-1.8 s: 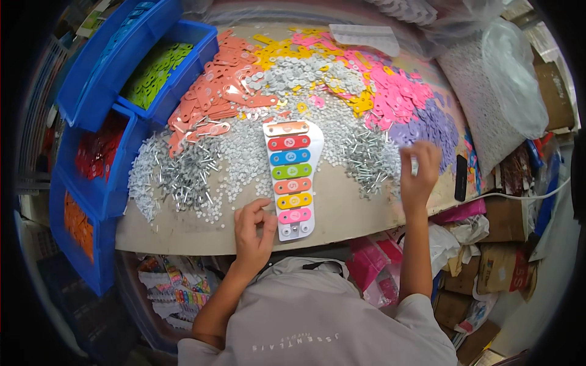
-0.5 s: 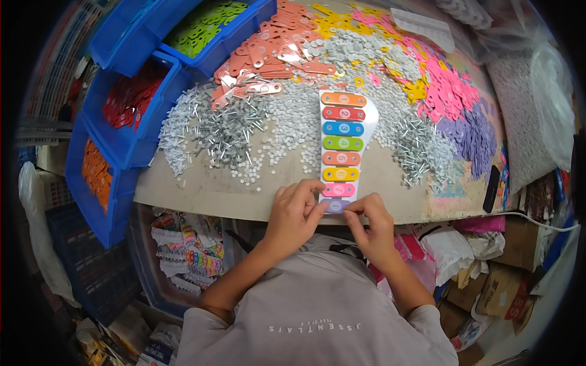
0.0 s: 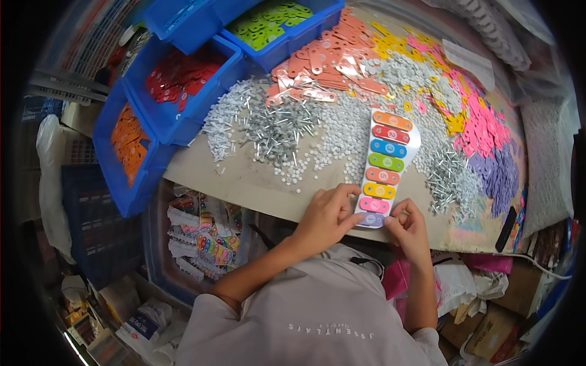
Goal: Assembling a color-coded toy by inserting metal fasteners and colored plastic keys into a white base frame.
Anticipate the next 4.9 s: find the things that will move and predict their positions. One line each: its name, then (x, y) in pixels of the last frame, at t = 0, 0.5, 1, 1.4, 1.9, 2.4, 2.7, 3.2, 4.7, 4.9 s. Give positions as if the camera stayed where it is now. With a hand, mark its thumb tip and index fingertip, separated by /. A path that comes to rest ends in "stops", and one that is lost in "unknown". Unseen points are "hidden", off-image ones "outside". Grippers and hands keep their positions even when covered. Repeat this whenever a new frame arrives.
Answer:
small white pin: hidden hidden (253, 143) (310, 160) (372, 118) (379, 116) hidden hidden (378, 118) (378, 118)
small white pin: hidden hidden hidden (458, 213) (418, 124) (409, 122) hidden hidden (407, 126) (407, 126)
left hand: (353, 210)/(351, 194) (226, 144)/(225, 138) (238, 143)/(240, 134) (300, 164)/(305, 156) (364, 120)/(368, 120) (381, 111)/(378, 115) (383, 119)/(369, 121) (387, 119)/(375, 121) (325, 174)/(322, 170) (341, 182)/(343, 177)
right hand: (388, 217)/(396, 216) (393, 211)/(395, 215) (463, 218)/(465, 216) (454, 213)/(456, 210) (420, 130)/(424, 129) (410, 122)/(419, 122) (404, 124)/(409, 135) (404, 125)/(410, 135) (448, 219)/(451, 217) (445, 213)/(448, 211)

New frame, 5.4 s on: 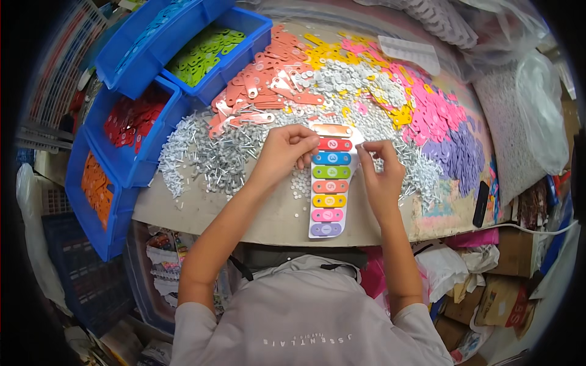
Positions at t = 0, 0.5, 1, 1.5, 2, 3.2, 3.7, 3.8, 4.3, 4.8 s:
small white pin: hidden hidden hidden hidden hidden (295, 167) (313, 158) (312, 158) (319, 156) hidden
small white pin: hidden hidden hidden hidden hidden hidden hidden (424, 195) (367, 155) (346, 158)
left hand: (315, 139)/(316, 140) (322, 142)/(316, 137) (332, 142)/(317, 137) (293, 133)/(287, 127) (196, 121)/(190, 123) (286, 165)/(290, 162) (310, 160)/(312, 159) (310, 157)/(313, 156) (317, 155)/(319, 155) (323, 155)/(311, 142)
right hand: (363, 152)/(366, 150) (352, 145)/(357, 143) (350, 143)/(360, 137) (368, 150)/(375, 142) (425, 202)/(426, 201) (421, 196)/(424, 195) (422, 197)/(424, 196) (426, 195)/(427, 195) (378, 161)/(381, 160) (350, 157)/(359, 152)

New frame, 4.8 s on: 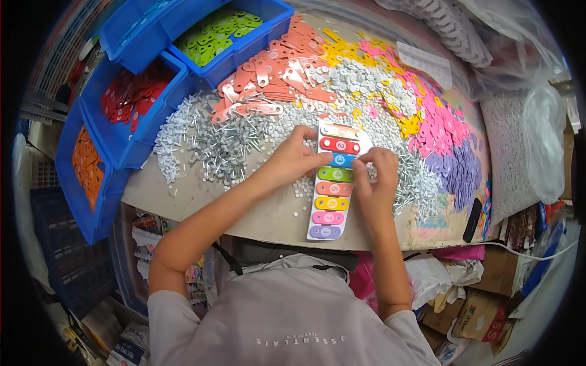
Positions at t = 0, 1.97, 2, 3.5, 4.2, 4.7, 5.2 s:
small white pin: hidden (278, 103) (278, 104) hidden hidden (325, 173) (325, 173)
small white pin: hidden (424, 216) (422, 216) hidden hidden (352, 176) (352, 176)
left hand: (329, 155)/(317, 139) (277, 109)/(275, 106) (276, 109)/(273, 107) (331, 171)/(322, 156) (332, 172)/(325, 156) (202, 110)/(201, 106) (194, 108)/(188, 108)
right hand: (356, 160)/(366, 157) (422, 220)/(424, 216) (421, 218)/(423, 215) (352, 175)/(355, 181) (353, 170)/(351, 172) (375, 181)/(374, 183) (422, 216)/(423, 215)

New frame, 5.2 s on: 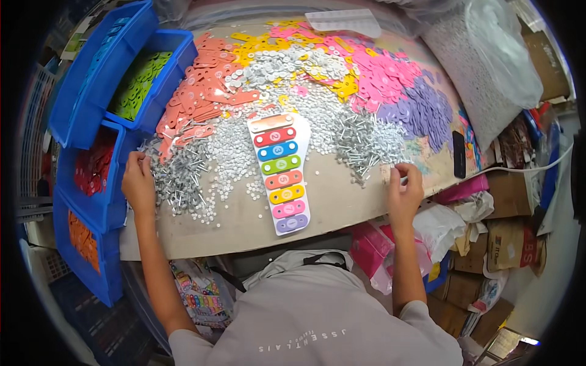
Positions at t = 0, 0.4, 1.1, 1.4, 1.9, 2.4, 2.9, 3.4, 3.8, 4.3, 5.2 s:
small white pin: (145, 156) (195, 170) (271, 181) (273, 181) hidden hidden hidden (272, 183) stops
small white pin: hidden (397, 170) (301, 171) (300, 174) hidden hidden hidden (298, 176) stops
small white pin: hidden hidden hidden hidden hidden hidden hidden hidden hidden (134, 176) (274, 198)
small white pin: hidden hidden hidden hidden hidden hidden hidden hidden hidden (399, 169) (298, 190)
left hand: (147, 156)/(143, 159) (195, 175)/(193, 169) (271, 182)/(274, 180) (273, 182)/(276, 183) (284, 176)/(269, 161) (295, 176)/(282, 153) (278, 177)/(266, 161) (142, 162)/(141, 160) (147, 169)/(145, 169) (143, 173)/(141, 176) (278, 199)/(276, 189)
right hand: (396, 172)/(397, 170) (399, 174)/(400, 171) (312, 174)/(311, 170) (307, 176)/(307, 173) (304, 175)/(312, 174) (303, 173)/(308, 181) (317, 172)/(321, 177) (392, 171)/(393, 168) (400, 168)/(402, 163) (400, 167)/(402, 164) (305, 192)/(309, 190)

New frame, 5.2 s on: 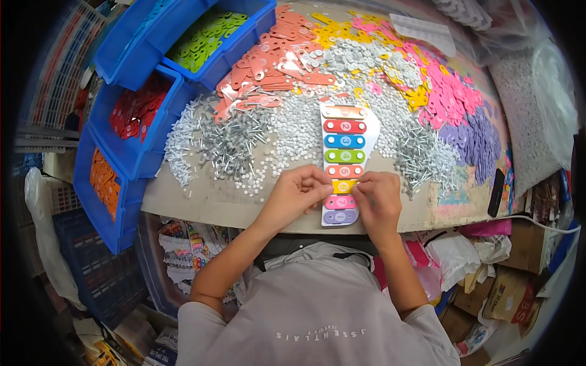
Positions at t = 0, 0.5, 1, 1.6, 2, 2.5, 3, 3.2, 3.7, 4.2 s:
small white pin: hidden hidden hidden hidden hidden (269, 142) (331, 201) (331, 201) hidden hidden
small white pin: hidden hidden hidden hidden hidden (435, 192) (357, 199) (354, 199) hidden hidden
left hand: (330, 188)/(329, 177) (339, 185)/(325, 154) (342, 183)/(332, 155) (207, 94)/(205, 95) (194, 93)/(192, 94) (259, 153)/(264, 145) (327, 205)/(330, 203) (327, 202)/(329, 200) (329, 201)/(322, 181) (343, 200)/(334, 180)
right hand: (357, 188)/(364, 187) (355, 185)/(361, 182) (356, 183)/(356, 177) (377, 180)/(377, 178) (435, 195)/(435, 193) (433, 196)/(434, 193) (357, 203)/(364, 200) (353, 204)/(359, 202) (352, 197)/(364, 200) (352, 199)/(350, 201)

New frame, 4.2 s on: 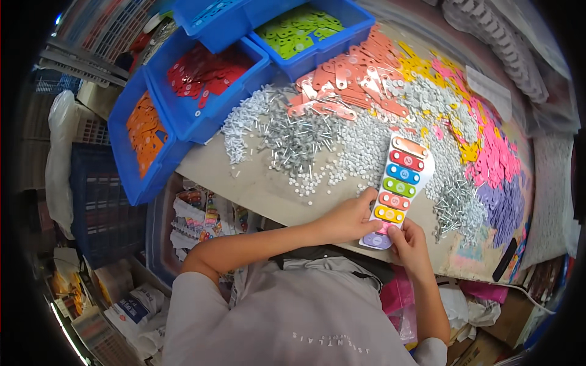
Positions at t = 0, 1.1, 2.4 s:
small white pin: hidden (237, 151) (366, 238)
small white pin: hidden (462, 243) (384, 243)
left hand: (381, 225)/(378, 204) (233, 151)/(232, 149) (362, 239)/(362, 239)
right hand: (388, 227)/(385, 227) (459, 243)/(459, 243) (387, 244)/(391, 245)

